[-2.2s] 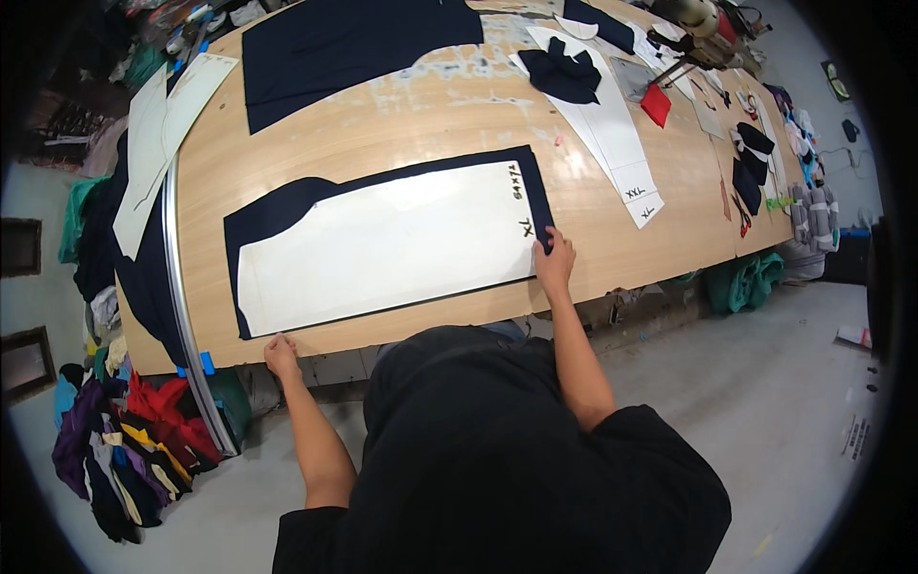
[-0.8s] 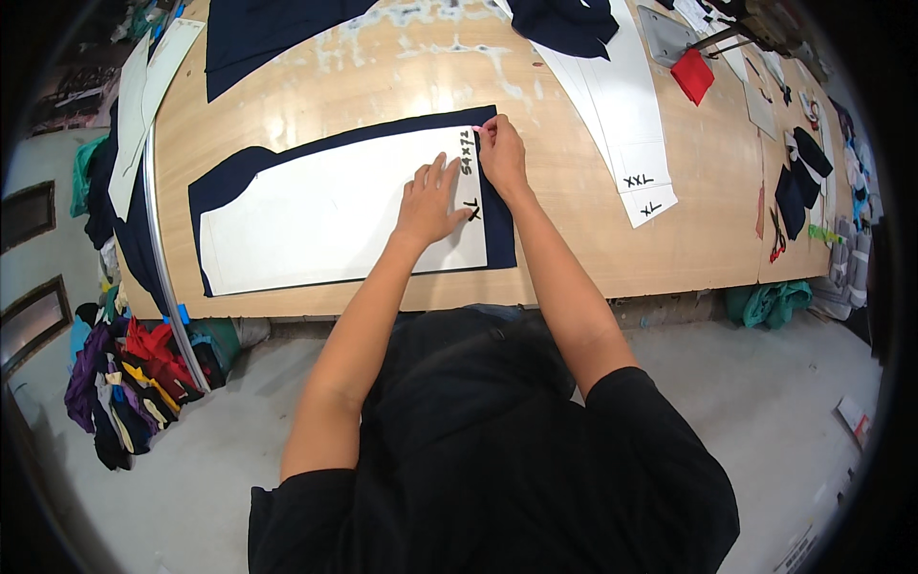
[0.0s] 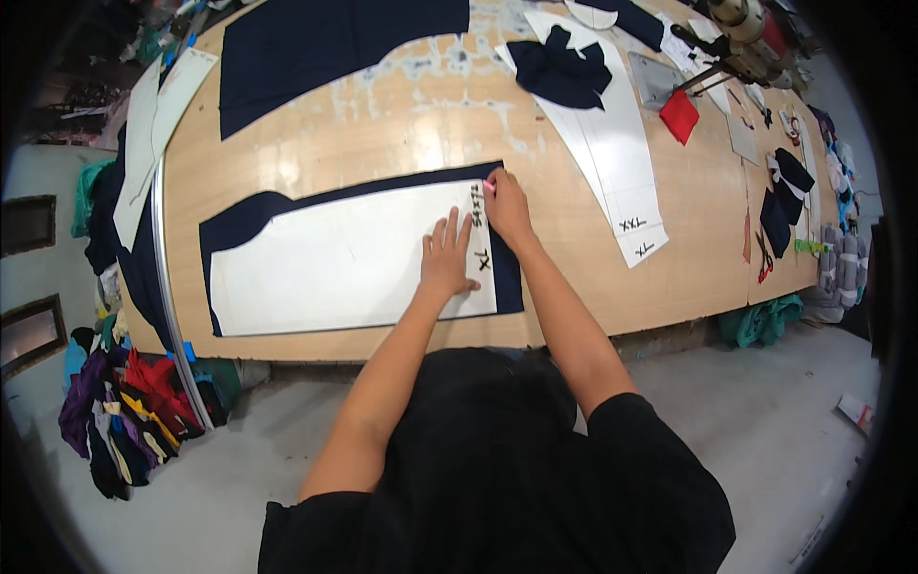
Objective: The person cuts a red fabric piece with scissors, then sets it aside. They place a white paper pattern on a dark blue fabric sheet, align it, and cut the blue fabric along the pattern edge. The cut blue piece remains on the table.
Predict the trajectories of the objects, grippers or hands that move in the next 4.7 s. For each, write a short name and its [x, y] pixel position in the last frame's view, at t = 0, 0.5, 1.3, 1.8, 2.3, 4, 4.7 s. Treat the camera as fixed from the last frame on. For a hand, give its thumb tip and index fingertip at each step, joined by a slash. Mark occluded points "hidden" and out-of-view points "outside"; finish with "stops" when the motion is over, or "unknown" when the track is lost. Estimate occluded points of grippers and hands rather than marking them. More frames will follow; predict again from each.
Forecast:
pink tailor's chalk: [488, 187] [486, 185] [481, 184] hidden hidden [388, 226] [273, 215]
left hand: [476, 289]/[466, 215] [474, 290]/[466, 216] [467, 290]/[460, 216] [467, 289]/[459, 215] [468, 288]/[460, 215] [345, 257]/[315, 230] [350, 259]/[306, 232]
right hand: [487, 184]/[492, 180] [485, 185]/[490, 183] [481, 189]/[484, 184] [479, 187]/[483, 183] [480, 193]/[484, 183] [404, 226]/[410, 226] [288, 215]/[292, 211]

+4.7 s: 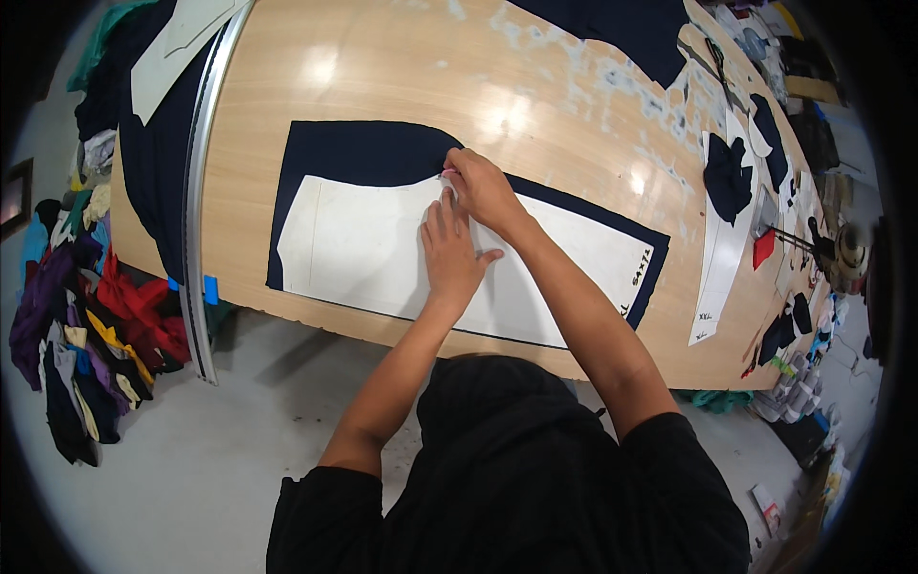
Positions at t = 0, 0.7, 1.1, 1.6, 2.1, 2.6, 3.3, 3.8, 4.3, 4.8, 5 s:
pink tailor's chalk: [448, 172] [484, 181] [524, 192] [529, 198] [551, 204] [578, 214] [576, 212] [605, 225] [635, 237] [670, 261] [657, 301]
left hand: [499, 253]/[458, 201] [501, 253]/[462, 198] [497, 253]/[461, 196] [540, 268]/[539, 225] [548, 282]/[548, 232] [562, 273]/[571, 228] [574, 287]/[589, 238] [591, 290]/[589, 237] [587, 290]/[606, 237] [591, 287]/[601, 235] [577, 275]/[573, 232]
right hand: [450, 172]/[453, 169] [485, 180]/[491, 179] [527, 192]/[533, 192] [533, 197]/[538, 199] [554, 204]/[557, 204] [580, 214]/[585, 216] [578, 215]/[583, 215] [606, 226]/[609, 225] [635, 237]/[639, 238] [671, 261]/[668, 263] [658, 300]/[656, 300]

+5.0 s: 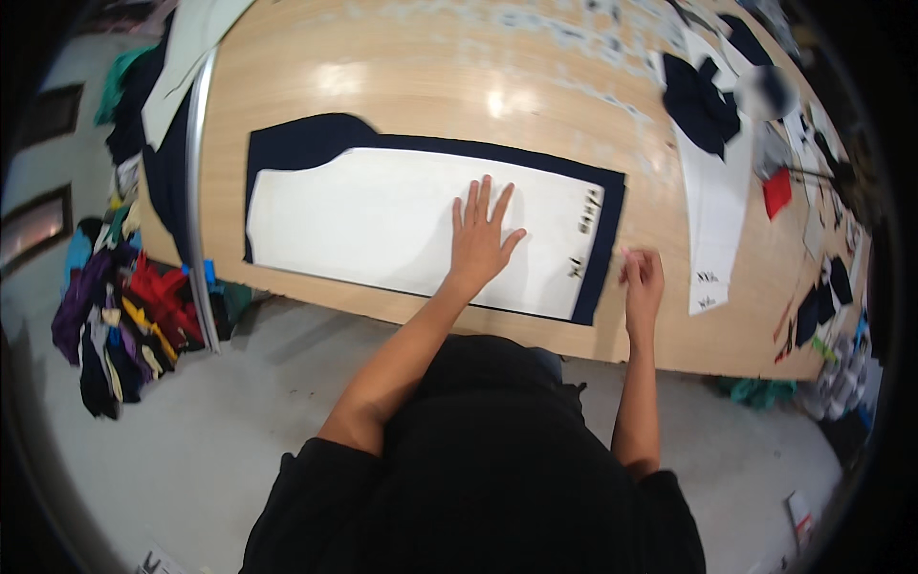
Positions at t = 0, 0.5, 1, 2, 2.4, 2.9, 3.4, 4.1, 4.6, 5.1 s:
pink tailor's chalk: [627, 254] [380, 195] [279, 165] [368, 152] [363, 127] [263, 195] [263, 204] [264, 217] hidden hidden
left hand: [519, 231]/[502, 184] [321, 200]/[297, 181] [329, 201]/[291, 180] [336, 209]/[288, 181] [315, 209]/[292, 187] [325, 217]/[308, 196] [326, 212]/[305, 195] [311, 223]/[287, 202] stops
right hand: [627, 252]/[626, 253] [380, 194]/[389, 194] [277, 163]/[283, 160] [372, 148]/[372, 147] [360, 128]/[366, 127] [263, 194]/[266, 190] [272, 205]/[267, 203] [262, 217]/[266, 210] [269, 225]/[271, 221] [276, 233]/[276, 227]

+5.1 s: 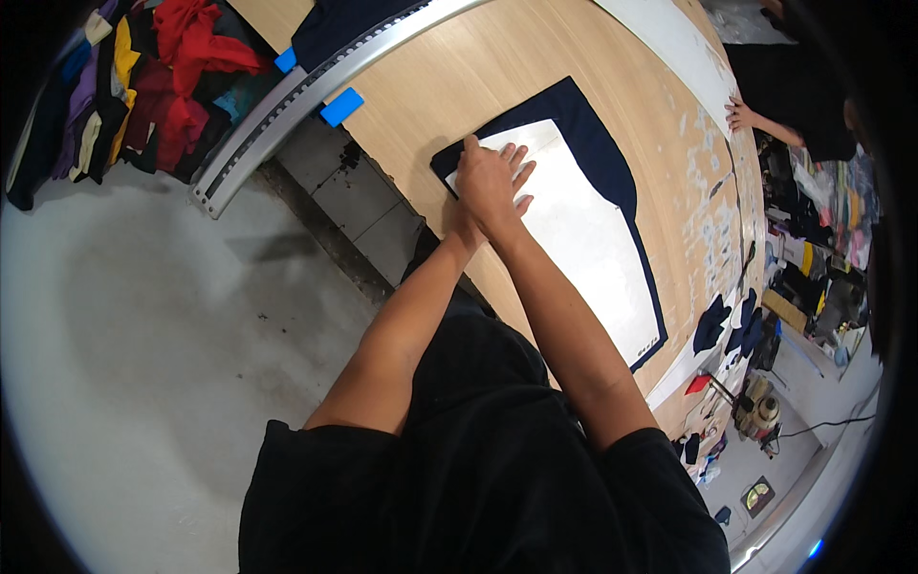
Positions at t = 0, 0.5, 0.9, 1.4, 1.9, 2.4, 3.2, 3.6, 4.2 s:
white paper pattern marked XL 54x72: [571, 244] [571, 244] [567, 243] [598, 294] [737, 361] [682, 448] [659, 374] stops
pink tailor's chalk: hidden hidden [616, 293] [773, 481] [708, 438] [728, 436] [698, 478] [675, 480] [662, 505]
left hand: [526, 196]/[529, 159] [522, 194]/[522, 159] [487, 176]/[464, 143] [503, 151]/[491, 140] [808, 438]/[811, 387] outside [710, 539]/[704, 554] [703, 558]/[701, 560] outside
right hand: [473, 164]/[476, 157] [465, 173]/[480, 167] [590, 286]/[590, 283] [531, 325]/[534, 315] [687, 417]/[698, 416] [723, 454]/[728, 449] [613, 399]/[610, 396] [596, 418]/[592, 415] [620, 440]/[618, 436]

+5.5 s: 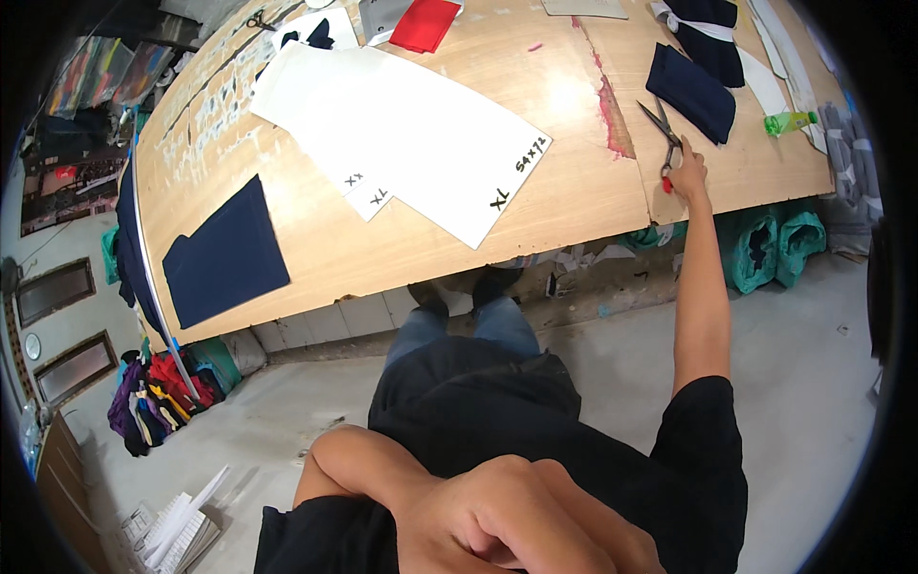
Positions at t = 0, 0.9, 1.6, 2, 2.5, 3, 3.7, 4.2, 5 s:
black-handled tailor's scissors: [667, 136] [723, 180] [723, 257] [525, 373] [450, 394] [480, 409] [334, 349] [279, 334] [274, 314]
small red fabric strip: [667, 182] [682, 208] [558, 299] [250, 352] [226, 368] [226, 368] [226, 368] [226, 368] hidden
left hand: outside outside [265, 553]/[299, 573] [128, 442]/[136, 478] [119, 461]/[121, 474] [157, 494]/[171, 506] [189, 457]/[196, 454] [215, 344]/[224, 341] [289, 307]/[285, 283]
right hand: [673, 172]/[684, 135] [699, 177]/[708, 172] [704, 235]/[732, 239] [547, 307]/[602, 322] [489, 365]/[520, 365] [510, 375]/[541, 373] [379, 341]/[397, 336] [309, 338]/[331, 346] [300, 313]/[318, 325]

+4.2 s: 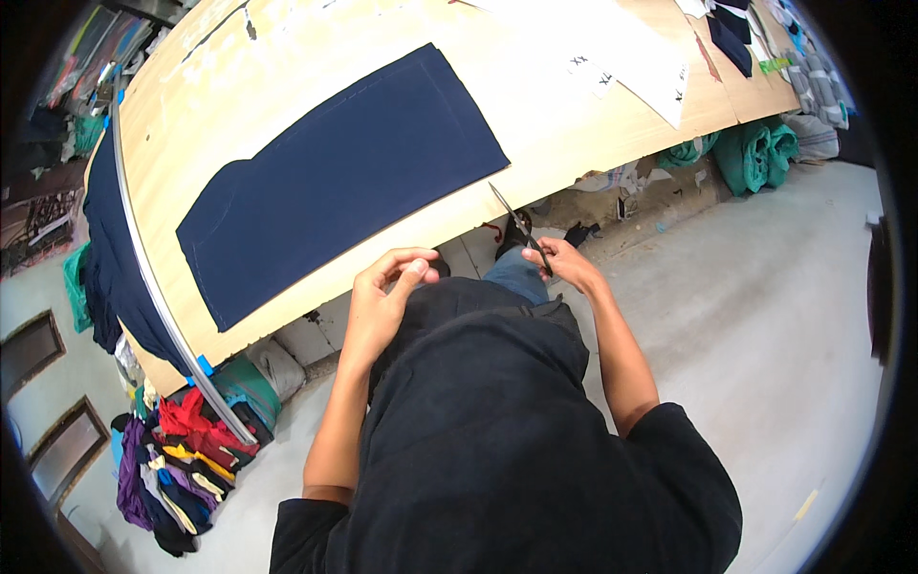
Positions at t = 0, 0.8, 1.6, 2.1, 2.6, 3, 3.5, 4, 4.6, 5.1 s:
black-handled tailor's scissors: [522, 231] [500, 211] [498, 203] [499, 202] [498, 193] [491, 180] [486, 170] [481, 160] [477, 148] [473, 137]
left hand: [425, 264]/[437, 257] [466, 223]/[463, 187] [463, 216]/[462, 183] [463, 215]/[462, 184] [461, 208]/[462, 181] [459, 204]/[461, 179] [459, 204]/[462, 181] stops
right hand: [521, 250]/[536, 261] [492, 224]/[507, 241] [493, 216]/[514, 240] [492, 212]/[513, 236] [490, 203]/[509, 229] [486, 198]/[508, 220] [479, 187]/[502, 207] [474, 176]/[499, 195] [471, 162]/[495, 185] [467, 149]/[489, 172]

